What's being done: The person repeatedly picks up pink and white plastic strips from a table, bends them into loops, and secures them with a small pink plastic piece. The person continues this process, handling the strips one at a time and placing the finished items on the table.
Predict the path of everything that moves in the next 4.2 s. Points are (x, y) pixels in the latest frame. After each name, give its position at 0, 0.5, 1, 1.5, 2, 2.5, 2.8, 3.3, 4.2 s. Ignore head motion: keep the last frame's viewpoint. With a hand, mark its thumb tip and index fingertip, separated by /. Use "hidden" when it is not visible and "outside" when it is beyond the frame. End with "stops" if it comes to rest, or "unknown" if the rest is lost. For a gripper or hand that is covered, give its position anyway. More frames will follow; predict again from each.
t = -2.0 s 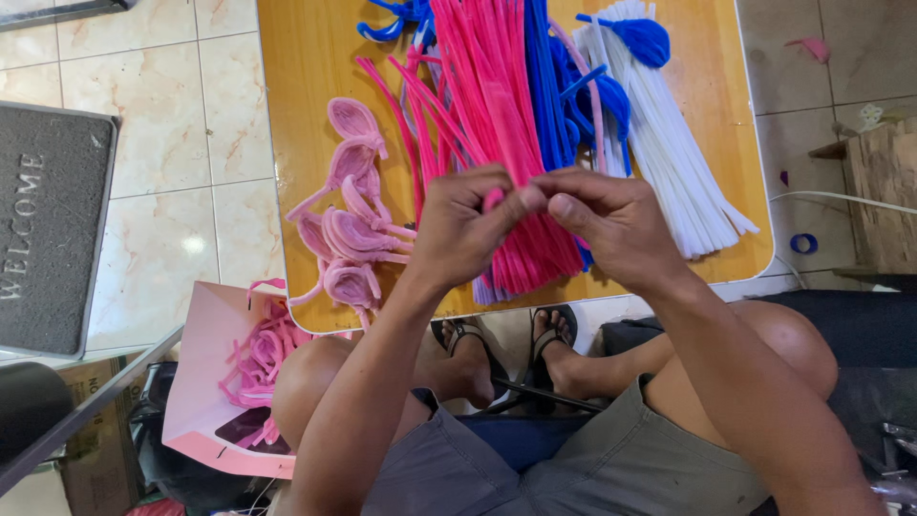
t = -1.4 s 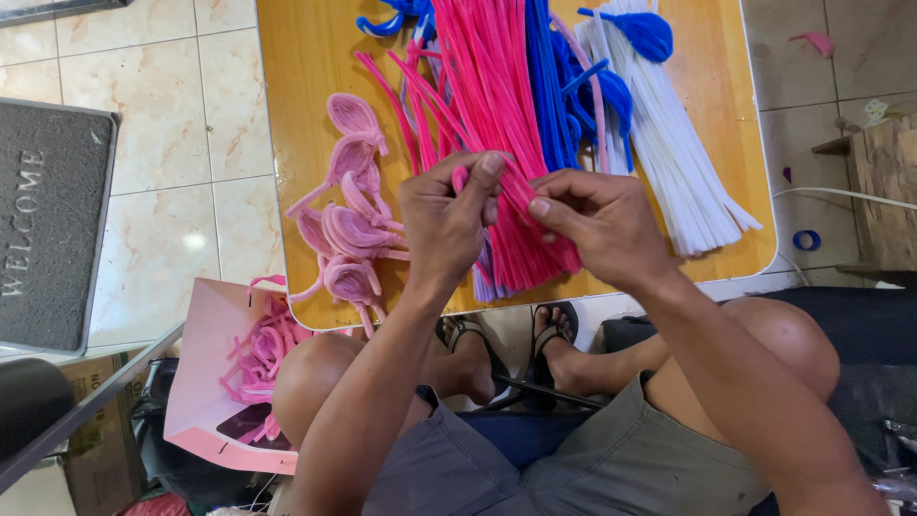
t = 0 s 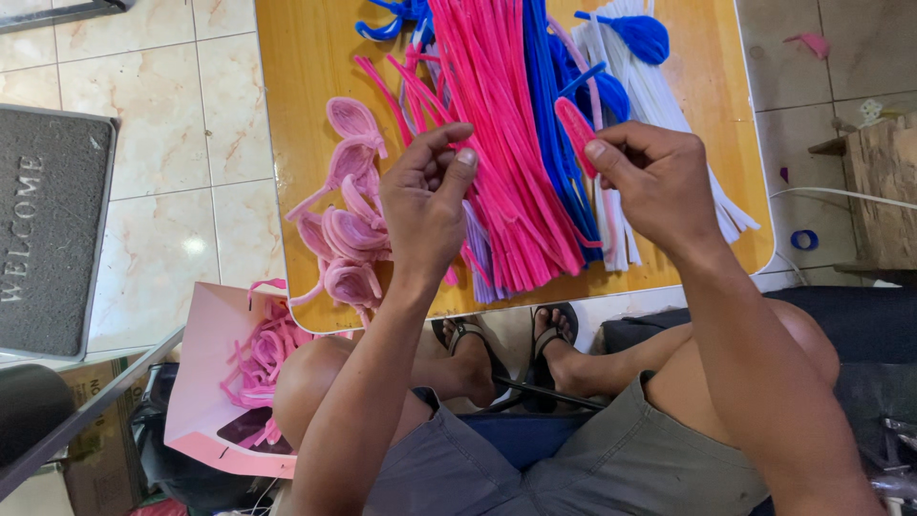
small folded pink pipe cleaner: (576, 135) (528, 194) (532, 196) (536, 193) (589, 137) (582, 153) stops
small folded pink pipe cleaner: hidden (508, 180) (517, 184) (521, 193) (507, 172) (491, 171) (480, 178) (480, 178) (523, 194)
left hand: (472, 153)/(466, 126) (505, 166)/(493, 140) (528, 176)/(515, 148) (524, 179)/(514, 153) (473, 147)/(467, 140) (454, 150)/(450, 136) (449, 148)/(458, 140) (456, 147)/(465, 139) (519, 186)/(532, 181)
right hand: (591, 145)/(585, 150) (531, 209)/(537, 215) (532, 197)/(535, 198) (536, 190)/(535, 185) (589, 150)/(591, 157) (650, 132)/(671, 135) (656, 136)/(663, 146) (642, 120)/(651, 99) (554, 194)/(558, 192)

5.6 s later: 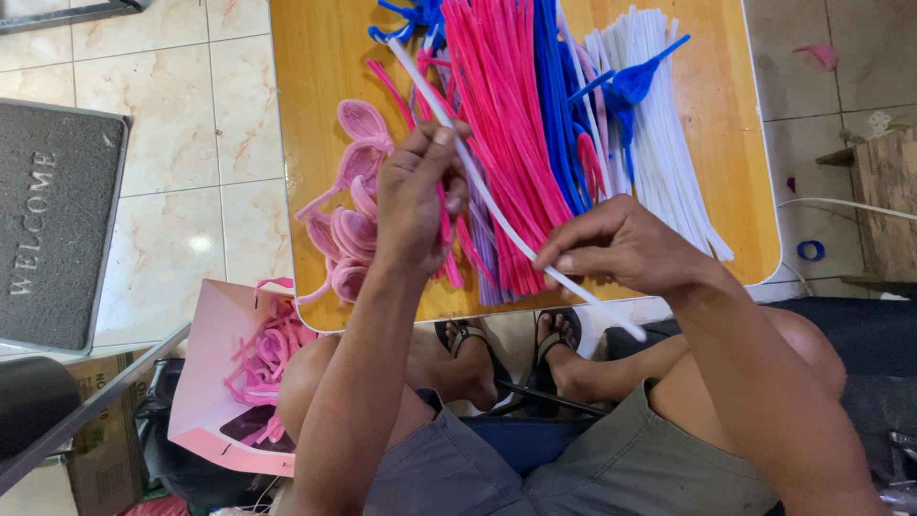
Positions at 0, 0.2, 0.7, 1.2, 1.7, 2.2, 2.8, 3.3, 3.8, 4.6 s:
small folded pink pipe cleaner: (446, 218) (448, 224) (472, 231) (498, 238) (494, 234) hidden hidden (506, 250) (500, 251) (490, 253)
white pipe cleaner: (502, 219) (522, 226) (534, 195) (519, 181) (499, 160) (565, 204) (546, 192) (530, 194) (536, 192) (526, 181)
left hand: (442, 130)/(464, 126) (447, 138)/(456, 153) (535, 184)/(537, 170) (515, 171)/(525, 169) (502, 164)/(510, 154) (567, 238)/(567, 241) (534, 195)/(544, 194) (525, 177)/(527, 169) (532, 195)/(538, 201) (515, 172)/(519, 196)
right hand: (558, 263)/(546, 260) (597, 252)/(583, 230) (534, 210)/(529, 210) (555, 198)/(531, 230) (547, 201)/(536, 208) (559, 182)/(553, 172) (581, 198)/(579, 191) (537, 207)/(533, 211) (565, 184)/(560, 193) (568, 188)/(570, 194)

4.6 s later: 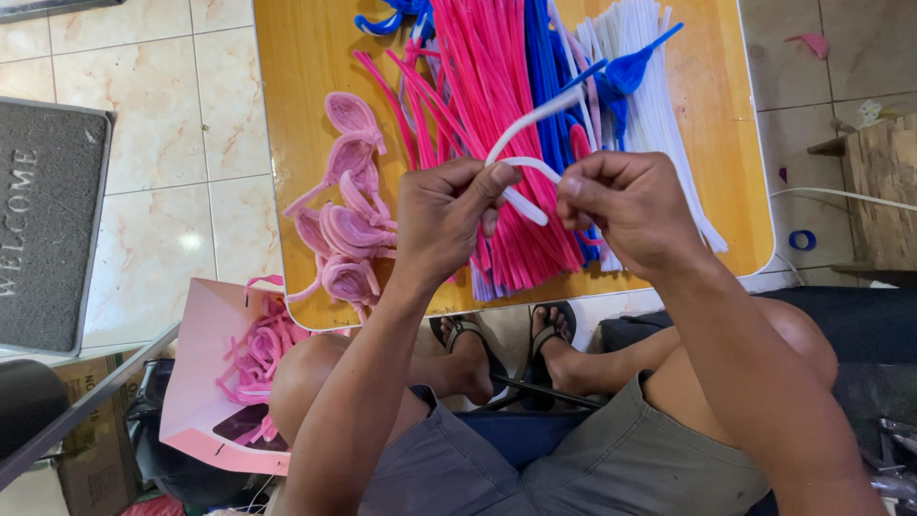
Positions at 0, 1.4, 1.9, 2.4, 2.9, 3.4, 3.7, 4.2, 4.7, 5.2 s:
small folded pink pipe cleaner: (483, 247) hidden (505, 225) (499, 208) (493, 192) (487, 176) (515, 162) (518, 178) (543, 175) (515, 175)
white pipe cleaner: (519, 172) (536, 190) (524, 192) (523, 203) (541, 191) (515, 234) (535, 215) (545, 204) (535, 204) (514, 203)
left hand: (507, 163)/(511, 187) (531, 191)/(534, 191) (513, 167)/(514, 150) (509, 165)/(517, 158) (538, 177)/(540, 176) (512, 166)/(507, 124) (515, 169)/(511, 147) (524, 174)/(521, 142) (542, 183)/(537, 151) (507, 160)/(503, 139)
right hand: (562, 178)/(564, 185) (579, 165)/(577, 165) (536, 196)/(527, 206) (536, 207)/(526, 210) (538, 196)/(534, 200) (510, 234)/(509, 233) (534, 222)/(536, 222) (544, 201)/(540, 203) (544, 189)/(548, 188) (539, 169)/(534, 164)

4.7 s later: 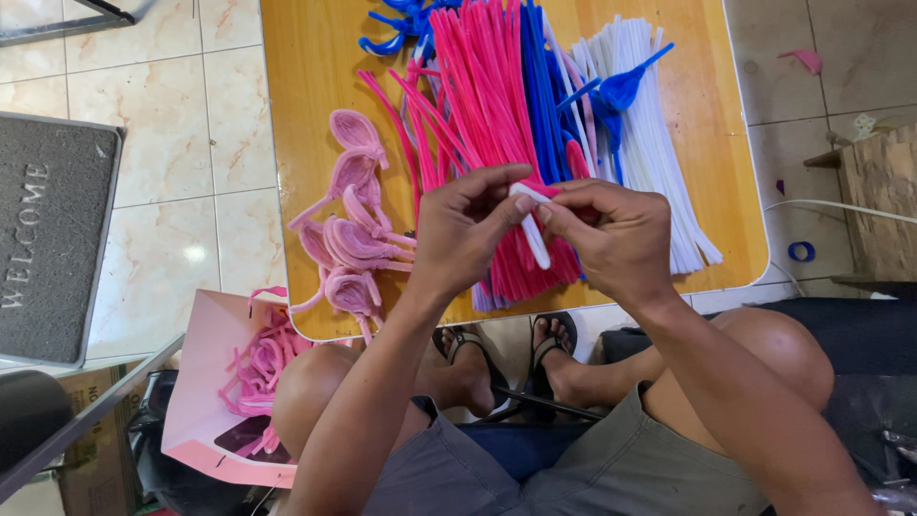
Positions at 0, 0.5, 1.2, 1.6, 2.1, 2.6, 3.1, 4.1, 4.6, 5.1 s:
small folded pink pipe cleaner: (539, 191) (512, 191) (484, 161) (507, 181) (517, 235) (517, 290) hidden hidden hidden (524, 192)
white pipe cleaner: (532, 219) (510, 218) (473, 180) (497, 202) (494, 231) (503, 287) (554, 223) (532, 261) (522, 279) (514, 230)
long pink pipe cleaner: hidden hidden (577, 126) (474, 162) (489, 177) (574, 165) (620, 158) (601, 151) (590, 160) (512, 172)
left hand: (538, 199)/(533, 168) (503, 177)/(500, 157) (451, 148)/(440, 131) (475, 163)/(467, 153) (488, 181)/(499, 180) (554, 233)/(552, 230) (553, 219)/(565, 247) (538, 230)/(533, 223) (551, 256)/(547, 252) (521, 196)/(516, 197)
right hand: (540, 205)/(544, 203) (535, 185)/(530, 180) (585, 170)/(576, 159) (536, 202)/(527, 208) (546, 214)/(537, 195) (572, 190)/(555, 199) (624, 174)/(606, 189) (542, 212)/(555, 218) (544, 231)/(555, 236) (552, 193)/(549, 196)

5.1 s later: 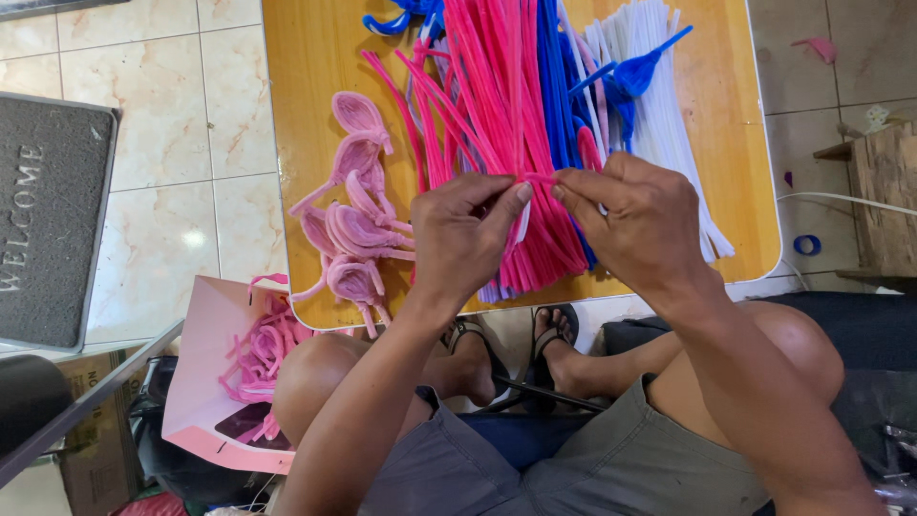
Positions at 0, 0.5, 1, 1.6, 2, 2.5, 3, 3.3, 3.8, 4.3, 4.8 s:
small folded pink pipe cleaner: (533, 182) (541, 194) (547, 198) (559, 216) (544, 234) (544, 197) (542, 199) (551, 204) (561, 234) (545, 224) (551, 241)
white pipe cleaner: (521, 221) (534, 211) (528, 234) (531, 250) (535, 274) (544, 235) (530, 239) (554, 243) (566, 271) (535, 251) (540, 279)
long pink pipe cleaner: (521, 161) (528, 170) (533, 177) (522, 196) (538, 205) (539, 176) (542, 178) (542, 184) (518, 203) (527, 206) (537, 218)
left hand: (530, 186)/(525, 186) (540, 188)/(529, 186) (544, 191)/(535, 186) (531, 230)/(522, 225) (541, 247)/(527, 261) (533, 216)/(535, 186) (542, 224)/(539, 188) (538, 214)/(536, 200) (531, 237)/(531, 234) (532, 232)/(520, 232) (542, 256)/(528, 265)
right hand: (562, 183)/(559, 186) (535, 214)/(541, 223) (533, 222)/(544, 224) (548, 229)/(546, 207) (558, 222)/(563, 234) (552, 202)/(543, 216) (547, 205)/(542, 211) (545, 212)/(552, 232) (535, 259)/(576, 276) (546, 236)/(551, 230) (563, 246)/(581, 261)

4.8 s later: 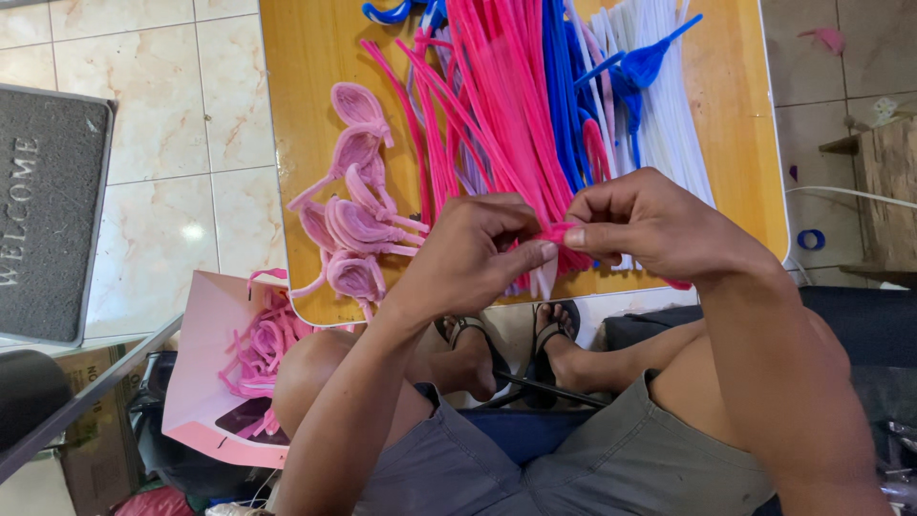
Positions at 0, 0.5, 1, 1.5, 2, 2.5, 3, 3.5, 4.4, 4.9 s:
small folded pink pipe cleaner: (556, 235) (555, 212) (545, 198) (558, 202) (555, 196) (555, 200) (550, 184) (539, 199) (526, 201) (546, 174)
white pipe cleaner: (545, 274) (549, 250) (547, 240) (549, 238) (550, 235) (555, 236) (536, 216) (534, 228) (528, 217) (545, 180)
long pink pipe cleaner: (542, 212) (542, 193) (523, 176) (519, 179) (518, 177) (515, 179) (503, 168) (517, 173) (497, 175) (513, 154)
left hand: (547, 250)/(532, 260) (555, 226)/(545, 234) (544, 199)/(534, 202) (546, 203)/(541, 212) (542, 201)/(528, 218) (542, 202)/(525, 213) (534, 184)/(522, 198) (537, 190)/(525, 199) (530, 193)/(520, 210) (525, 182)/(504, 176)
right hand: (569, 240)/(587, 256) (562, 217)/(558, 230) (538, 220)/(539, 232) (541, 232)/(550, 247) (547, 217)/(555, 233) (532, 233)/(545, 246) (535, 227)/(523, 185) (543, 218)/(540, 239) (526, 238)/(538, 266) (552, 198)/(564, 237)

